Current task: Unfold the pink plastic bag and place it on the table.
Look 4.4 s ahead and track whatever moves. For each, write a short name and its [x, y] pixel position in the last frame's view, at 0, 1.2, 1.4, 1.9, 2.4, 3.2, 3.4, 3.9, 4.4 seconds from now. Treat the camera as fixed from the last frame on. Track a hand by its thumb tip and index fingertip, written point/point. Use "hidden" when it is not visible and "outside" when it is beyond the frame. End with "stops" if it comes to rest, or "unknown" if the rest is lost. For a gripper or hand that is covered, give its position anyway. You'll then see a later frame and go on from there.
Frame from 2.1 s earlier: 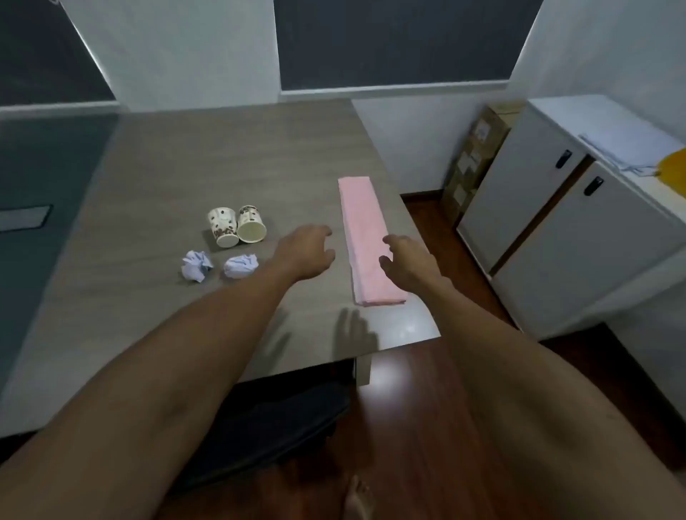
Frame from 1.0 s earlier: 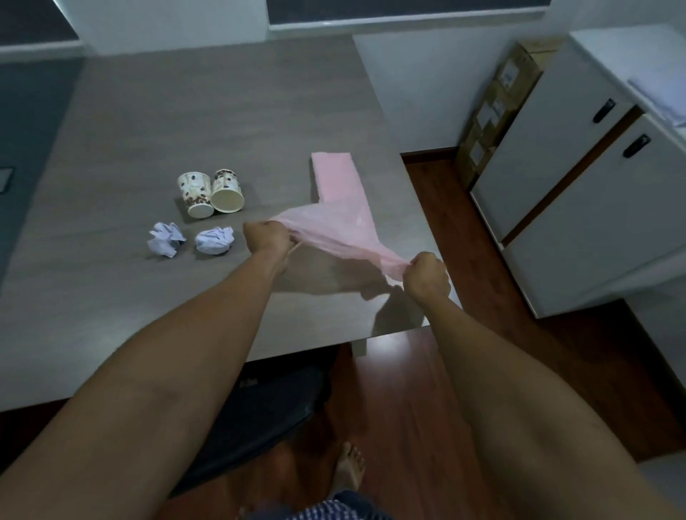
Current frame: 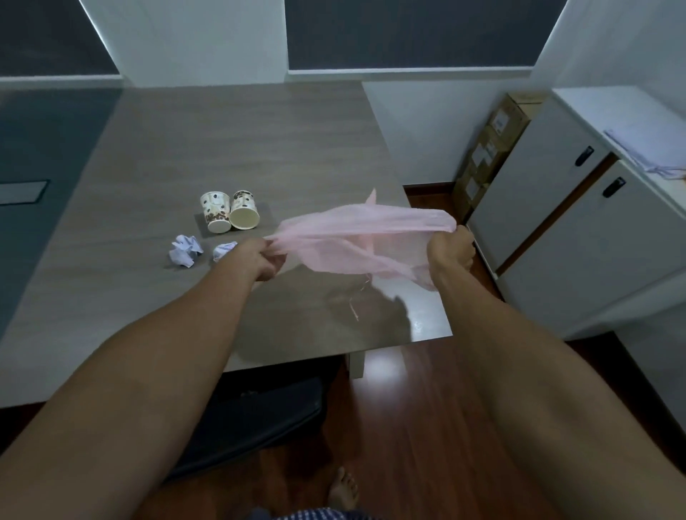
pink plastic bag: [362, 239] [354, 260] [344, 270] [317, 260] [314, 256] [331, 220] [332, 138] [313, 225] [135, 185]
left hand: [272, 249]/[278, 240] [305, 241]/[310, 238] [285, 223]/[288, 228] [240, 213]/[241, 201] [241, 233]/[260, 227] [256, 212]/[256, 172] [261, 171]/[236, 114] [247, 244]/[233, 175] [17, 168]/outside
right hand: [449, 233]/[450, 231] [396, 208]/[380, 210] [415, 210]/[396, 229] [368, 253]/[405, 209] [384, 235]/[369, 231] [409, 210]/[390, 207] [395, 147]/[405, 103] [380, 236]/[366, 166] [226, 184]/[209, 121]

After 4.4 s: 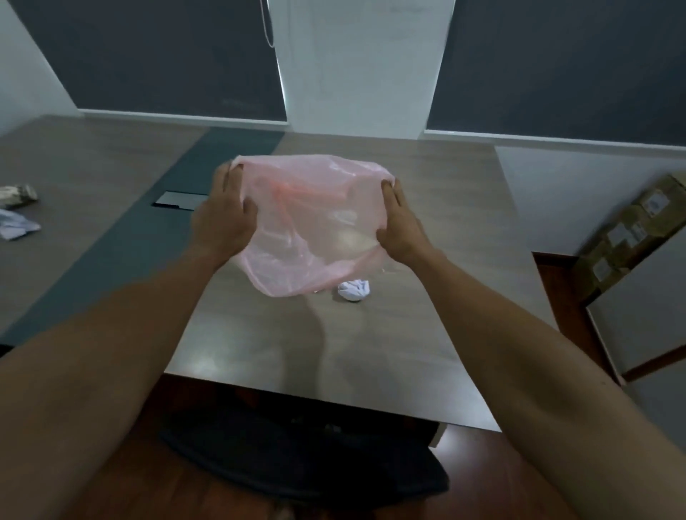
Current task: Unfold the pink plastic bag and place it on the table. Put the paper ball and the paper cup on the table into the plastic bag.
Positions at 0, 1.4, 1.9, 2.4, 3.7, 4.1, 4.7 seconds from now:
pink plastic bag: [311, 222] [226, 271] [242, 275] [246, 273] [256, 265] [255, 262] [262, 272]
crumpled white paper ball: hidden [271, 264] [261, 294] stops
crumpled white paper ball: [354, 289] [354, 289] [340, 292] [248, 261] stops
patterned paper cup: [343, 246] [343, 246] [343, 246] [343, 246] [243, 200] [206, 251] [200, 235]
patterned paper cup: [369, 248] [369, 248] [369, 248] [369, 248] [369, 248] [369, 248] [335, 243]
left hand: [248, 200]/[239, 168] [183, 263]/[189, 232] [199, 269]/[203, 245] [199, 259]/[208, 232] [213, 249]/[217, 223] [213, 245]/[217, 225] [233, 237]/[244, 231]
right hand: [384, 234]/[385, 180] [249, 267]/[267, 259] [343, 298]/[347, 288] [243, 269]/[258, 263] [288, 216]/[290, 218] [257, 277]/[258, 278] [332, 256]/[337, 236]

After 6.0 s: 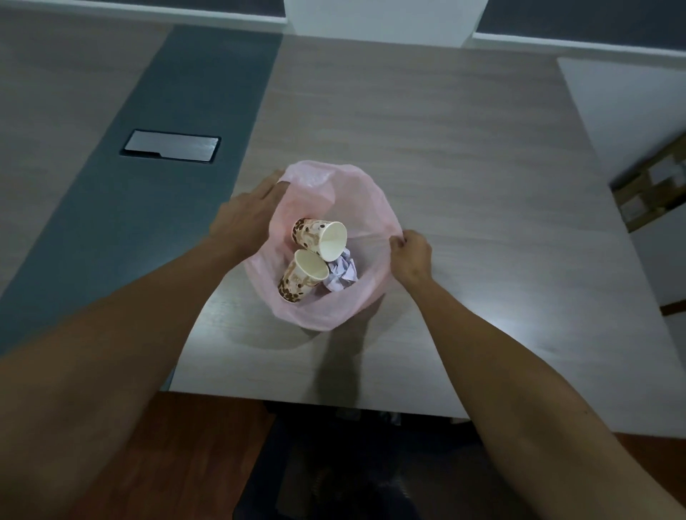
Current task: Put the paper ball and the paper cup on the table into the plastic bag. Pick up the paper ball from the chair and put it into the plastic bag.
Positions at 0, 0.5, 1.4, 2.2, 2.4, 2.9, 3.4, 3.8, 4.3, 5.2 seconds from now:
pink plastic bag: [326, 244] [454, 239] [491, 252] stops
crumpled white paper ball: [341, 277] [504, 267] [500, 282] stops
patterned paper cup: [302, 276] [480, 281] [473, 283] stops
patterned paper cup: [320, 237] [464, 236] [487, 252] stops
black mesh office chair: [381, 472] [381, 472] [381, 472] [404, 444] [406, 463] [401, 493] outside outside outside outside
left hand: [270, 219]/[285, 182] [373, 206]/[392, 172] [431, 314]/[442, 271] outside/[369, 518] outside outside outside outside outside [311, 500]/[280, 484]
right hand: [400, 240]/[397, 251] [568, 225]/[559, 224] [574, 293]/[572, 269] [569, 518]/outside outside outside outside outside outside [309, 453]/[285, 438]

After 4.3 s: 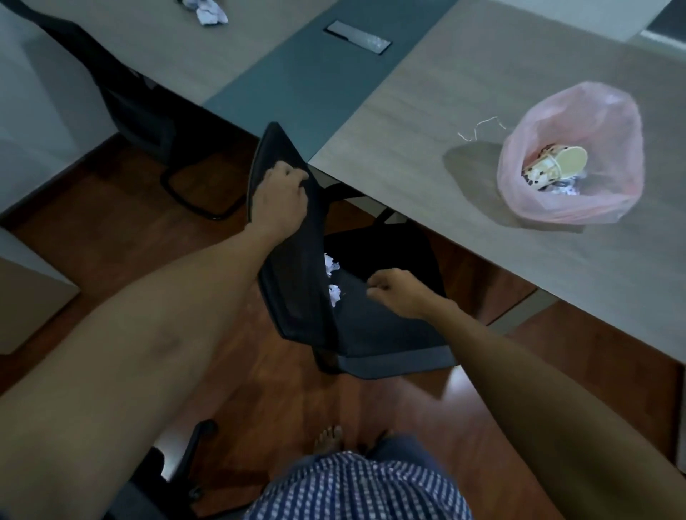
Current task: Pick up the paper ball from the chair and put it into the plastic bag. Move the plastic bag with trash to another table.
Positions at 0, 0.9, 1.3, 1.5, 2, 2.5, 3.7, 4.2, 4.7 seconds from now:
black mesh office chair: [338, 279] [337, 263] [337, 263] [337, 263] [337, 263] [337, 263] [337, 263] [320, 273] [324, 277]
small crumpled white paper ball: [334, 294] [334, 294] [340, 288] [347, 276] [412, 207] [557, 145] [526, 150] stops
crumpled white paper ball: [331, 265] [331, 265] [330, 266] [352, 254] [461, 222] [620, 168] [593, 187] stops
left hand: [300, 186]/[303, 174] [348, 295]/[333, 275] [344, 292]/[331, 281] [354, 280]/[338, 268] [420, 220]/[408, 195] [566, 159]/[560, 127] [400, 155]/[400, 144] [276, 162]/[275, 149] [267, 165]/[270, 155]
right hand: [369, 291]/[371, 291] [360, 267]/[348, 252] [340, 268]/[328, 258] [361, 258]/[355, 248] [466, 231]/[471, 211] [617, 174]/[638, 162] [478, 198]/[480, 185] [313, 238]/[333, 228] [251, 286]/[284, 246]

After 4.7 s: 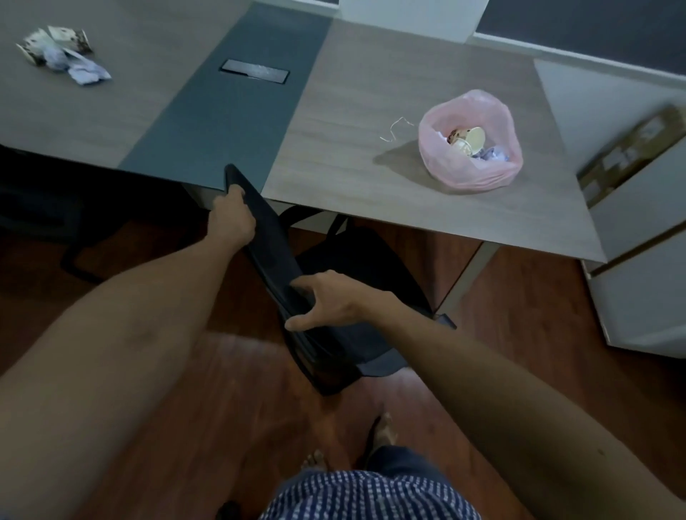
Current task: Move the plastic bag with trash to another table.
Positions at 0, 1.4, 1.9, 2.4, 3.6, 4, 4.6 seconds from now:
pink plastic bag: [471, 142] [471, 142] [471, 142] [471, 142] [465, 146] [450, 159] [417, 127]
patterned paper cup: [461, 147] [461, 147] [461, 147] [461, 147] [461, 147] [465, 146] [414, 120]
patterned paper cup: [472, 137] [472, 137] [472, 137] [472, 137] [472, 137] [474, 136] [434, 120]
black mesh office chair: [327, 295] [410, 280] [411, 280] [419, 265] [445, 262] stops
small crumpled white paper ball: [441, 137] [441, 137] [441, 137] [441, 137] [441, 137] [442, 138] [408, 105]
crumpled white paper ball: [493, 154] [493, 154] [493, 154] [493, 154] [493, 154] [487, 154] [449, 139]
left hand: [242, 206]/[239, 196] [371, 217]/[363, 213] [377, 223]/[359, 219] [398, 215]/[382, 213] [462, 140]/[451, 130] [458, 140]/[439, 142] [406, 101]/[396, 87]
right hand: [286, 322]/[293, 277] [502, 275]/[491, 265] [520, 274]/[510, 270] [539, 250]/[530, 247] [528, 153]/[522, 140] [504, 134]/[493, 123] [477, 96]/[468, 78]

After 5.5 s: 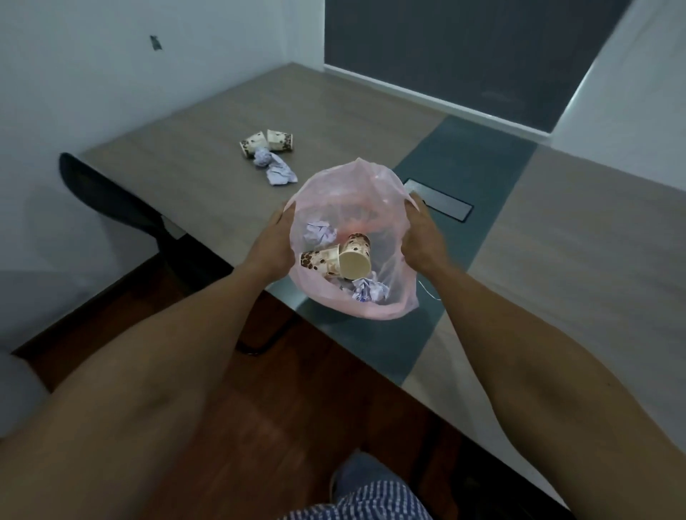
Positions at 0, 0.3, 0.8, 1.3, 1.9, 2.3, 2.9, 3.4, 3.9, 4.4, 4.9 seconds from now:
pink plastic bag: [352, 239] [323, 205] [320, 166] [324, 149] [318, 155] [310, 144] [324, 157] [301, 143] [300, 145] [297, 144] [296, 142]
patterned paper cup: [320, 259] [296, 227] [299, 181] [311, 147] [312, 147] [312, 147] [312, 147] [287, 137] stops
patterned paper cup: [355, 257] [326, 223] [324, 183] [332, 158] [331, 160] [331, 160] [331, 160] [307, 149] stops
small crumpled white paper ball: [319, 233] [294, 204] [304, 165] [327, 136] [330, 145] [330, 145] [330, 145] [306, 136] stops
crumpled white paper ball: [370, 288] [337, 244] [323, 192] [306, 159] [293, 162] [293, 162] [293, 162] [276, 160] [281, 170] stops
elongated crumpled white paper: [281, 172] [281, 172] [281, 172] [281, 172] [285, 174] [303, 144] [313, 170] [286, 155] stops
round crumpled white paper ball: [263, 158] [263, 158] [263, 158] [263, 158] [263, 158] [263, 158] [263, 158] [263, 158] [262, 156] [270, 139] [305, 162]
left hand: [305, 242]/[299, 198] [276, 213]/[274, 173] [283, 161]/[284, 141] [285, 155]/[300, 127] [279, 184]/[285, 170] [299, 152]/[304, 140] [308, 165]/[311, 160] [272, 148]/[274, 135] [258, 159]/[260, 140] [270, 139]/[263, 125] [275, 141]/[276, 133]
right hand: [395, 232]/[390, 201] [365, 202]/[356, 175] [366, 169]/[355, 144] [341, 162]/[364, 139] [325, 174]/[354, 161] [311, 151]/[350, 155] [334, 169]/[347, 156] [339, 150]/[347, 129] [334, 150]/[341, 127] [326, 152]/[335, 127] [319, 148]/[331, 126]

